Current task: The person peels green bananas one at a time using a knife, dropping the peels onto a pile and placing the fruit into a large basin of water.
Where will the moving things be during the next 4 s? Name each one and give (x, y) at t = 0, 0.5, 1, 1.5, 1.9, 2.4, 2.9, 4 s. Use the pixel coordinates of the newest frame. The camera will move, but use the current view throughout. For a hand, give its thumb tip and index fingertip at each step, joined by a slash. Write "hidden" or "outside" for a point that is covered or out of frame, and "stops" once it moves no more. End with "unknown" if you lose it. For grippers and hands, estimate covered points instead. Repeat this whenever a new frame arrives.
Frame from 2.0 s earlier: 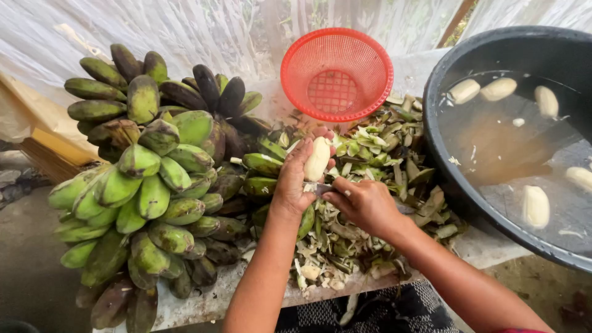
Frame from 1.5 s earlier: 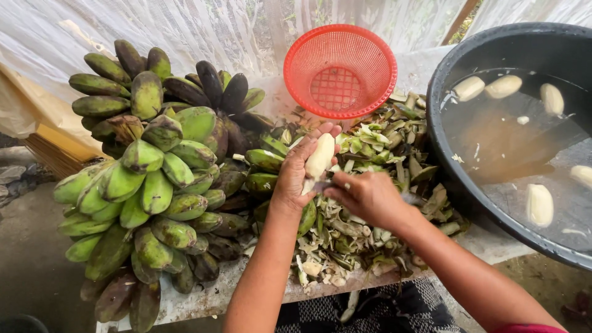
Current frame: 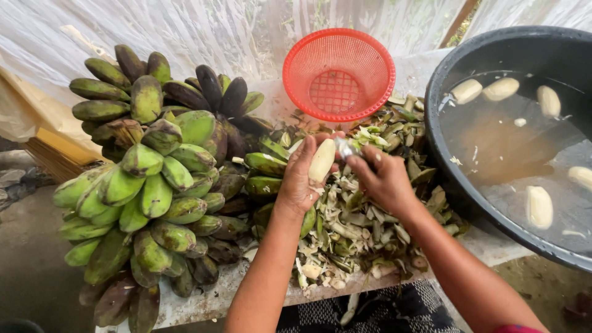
kitchen knife: (350, 152) (347, 153) (329, 174) (325, 190) (335, 171) (360, 156) (350, 191) (363, 217)
peeled banana: (322, 161) (320, 163) (318, 162) (318, 163) (322, 163) (328, 164) (338, 162) (356, 162)
left hand: (307, 140)/(325, 138) (301, 136)/(328, 140) (298, 134)/(329, 141) (305, 136)/(325, 140) (316, 142)/(325, 139) (324, 155)/(328, 135) (319, 151)/(332, 133) (357, 172)/(352, 140)
right hand: (348, 163)/(351, 171) (346, 157)/(354, 171) (328, 181)/(328, 174) (325, 200)/(338, 200) (335, 181)/(346, 183) (363, 165)/(369, 171) (351, 201)/(358, 201) (371, 179)/(363, 164)

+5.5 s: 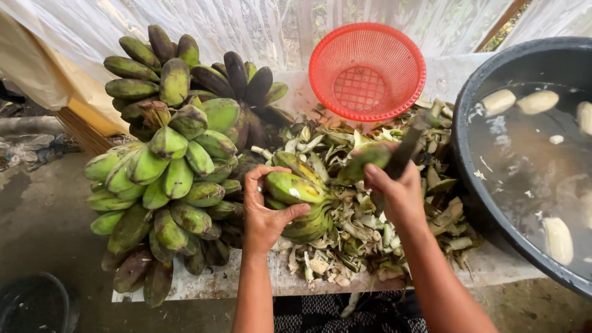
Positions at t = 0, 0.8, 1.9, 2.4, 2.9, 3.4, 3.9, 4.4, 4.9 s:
kitchen knife: (403, 153) (446, 211) (355, 151) (373, 156) (375, 166) (394, 168) (378, 186) (360, 152) (366, 177)
single green banana: (366, 162) (397, 185) (347, 141) (351, 143) (351, 149) (349, 145) (339, 135) stops
small bunch of green bananas: (298, 197) (306, 186) stops
left hand: (309, 207)/(275, 172) (331, 195)/(316, 174) (365, 157)/(355, 122) (356, 157)/(352, 125) (363, 171)/(362, 141) (358, 155)/(363, 143) (331, 129)/(341, 123) (330, 126)/(348, 127) (336, 136)/(344, 122)
right hand: (369, 168)/(373, 147) (383, 208)/(410, 178) (366, 165)/(363, 136) (377, 143)/(374, 157) (383, 161)/(375, 169) (410, 165)/(391, 162) (381, 177)/(377, 146) (356, 164)/(370, 128) (366, 156)/(366, 129)

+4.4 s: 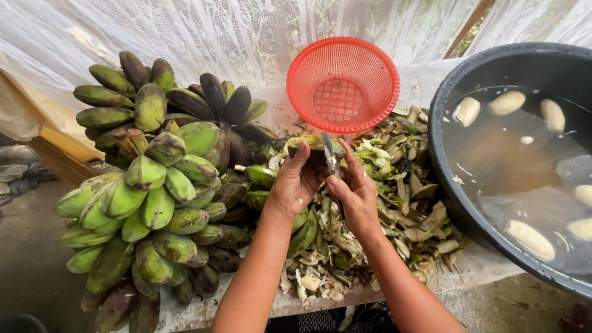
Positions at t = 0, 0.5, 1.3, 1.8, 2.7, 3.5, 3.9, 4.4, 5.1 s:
kitchen knife: (333, 166) (341, 191) (400, 178) (330, 192) (342, 201) (359, 177) (342, 186) (346, 184) (340, 191)
single green banana: (314, 149) (314, 152) (320, 161) (316, 163) (315, 163) (316, 164) (312, 160) (319, 163) (320, 167)
left hand: (302, 144)/(320, 143) (309, 153)/(316, 137) (303, 153)/(320, 131) (300, 145)/(321, 147) (303, 149)/(313, 142) (309, 164)/(310, 140) (328, 173)/(316, 140) (337, 179)/(325, 147) (316, 166)/(322, 146)
right hand: (330, 179)/(341, 142) (339, 170)/(337, 143) (417, 163)/(397, 142) (333, 208)/(336, 158) (345, 183)/(334, 176) (357, 188)/(355, 158) (341, 178)/(327, 153) (348, 168)/(342, 167) (341, 191)/(334, 163)

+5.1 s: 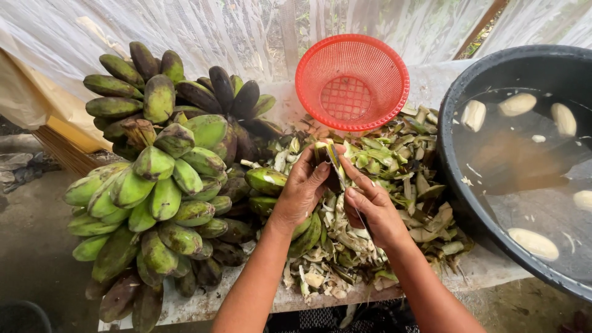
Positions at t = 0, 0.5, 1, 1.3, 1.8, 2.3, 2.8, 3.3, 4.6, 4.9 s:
kitchen knife: (348, 190) (357, 193) (412, 199) (337, 197) (336, 182) (374, 193) (347, 172) (351, 187) (334, 187) (356, 194)
left hand: (325, 164)/(332, 144) (330, 166)/(335, 146) (303, 152)/(326, 134) (309, 149)/(327, 133) (309, 152)/(322, 136) (321, 156)/(336, 139) (318, 159)/(326, 131) (329, 169)/(327, 140) (312, 150)/(324, 131) (315, 151)/(322, 132)
right hand: (350, 190)/(342, 161) (360, 180)/(349, 170) (411, 174)/(405, 167) (342, 215)/(352, 168) (339, 199)/(342, 170) (383, 175)/(362, 168) (353, 188)/(375, 147) (346, 180)/(345, 154) (340, 203)/(343, 167) (353, 187)/(347, 168)

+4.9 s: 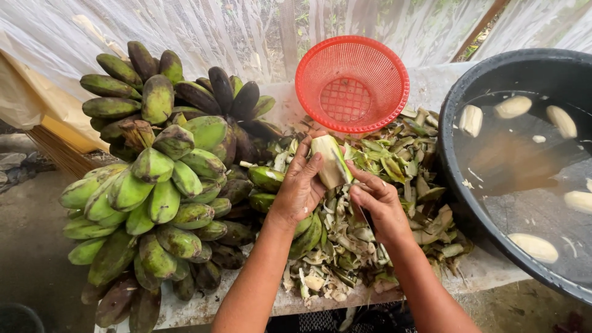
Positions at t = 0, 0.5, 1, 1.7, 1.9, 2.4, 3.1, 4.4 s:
kitchen knife: (357, 196) (406, 180) (338, 190) (362, 188) (364, 185) (389, 180) (322, 186) (332, 179)
single green banana: (330, 162) (330, 167) (332, 165) (337, 167) (340, 168) (314, 150) (320, 155) (323, 156)
left hand: (317, 153)/(323, 134) (318, 156)/(332, 139) (322, 157)/(332, 139) (340, 171)/(334, 143) (345, 174)/(340, 149) (298, 142)/(309, 126) (307, 147)/(315, 131) (315, 156)/(317, 132)
right hand: (353, 189)/(348, 170) (422, 158)/(391, 150) (339, 205)/(355, 156) (361, 170)/(353, 166) (368, 164)/(358, 165) (396, 166)/(380, 144) (329, 202)/(334, 162) (334, 194)/(342, 153)

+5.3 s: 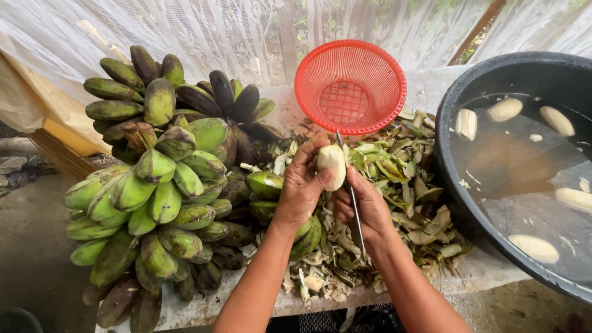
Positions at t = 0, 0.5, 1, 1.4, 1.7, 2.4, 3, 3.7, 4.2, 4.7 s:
kitchen knife: (351, 190) (350, 185) (356, 185) (369, 180) (365, 161) (330, 184) (348, 189) (324, 183) (357, 204) (328, 188)
single green banana: (331, 167) (328, 160) (334, 168) (327, 158) (312, 157) (314, 159) (314, 157) (313, 157) (318, 161) (322, 161)
left hand: (332, 169)/(327, 142) (324, 168)/(321, 142) (335, 177)/(332, 157) (308, 155)/(311, 134) (295, 149)/(307, 126) (301, 152)/(304, 133) (301, 152)/(304, 132) (295, 146)/(307, 129) (303, 151)/(314, 132) (305, 153)/(322, 134)
right hand: (355, 167)/(341, 167) (348, 182)/(344, 147) (360, 165)/(351, 162) (390, 161)/(364, 151) (365, 173)/(383, 142) (327, 188)/(328, 165) (357, 166)/(345, 180) (325, 201)/(331, 160) (355, 169)/(346, 157) (327, 203)/(338, 149)

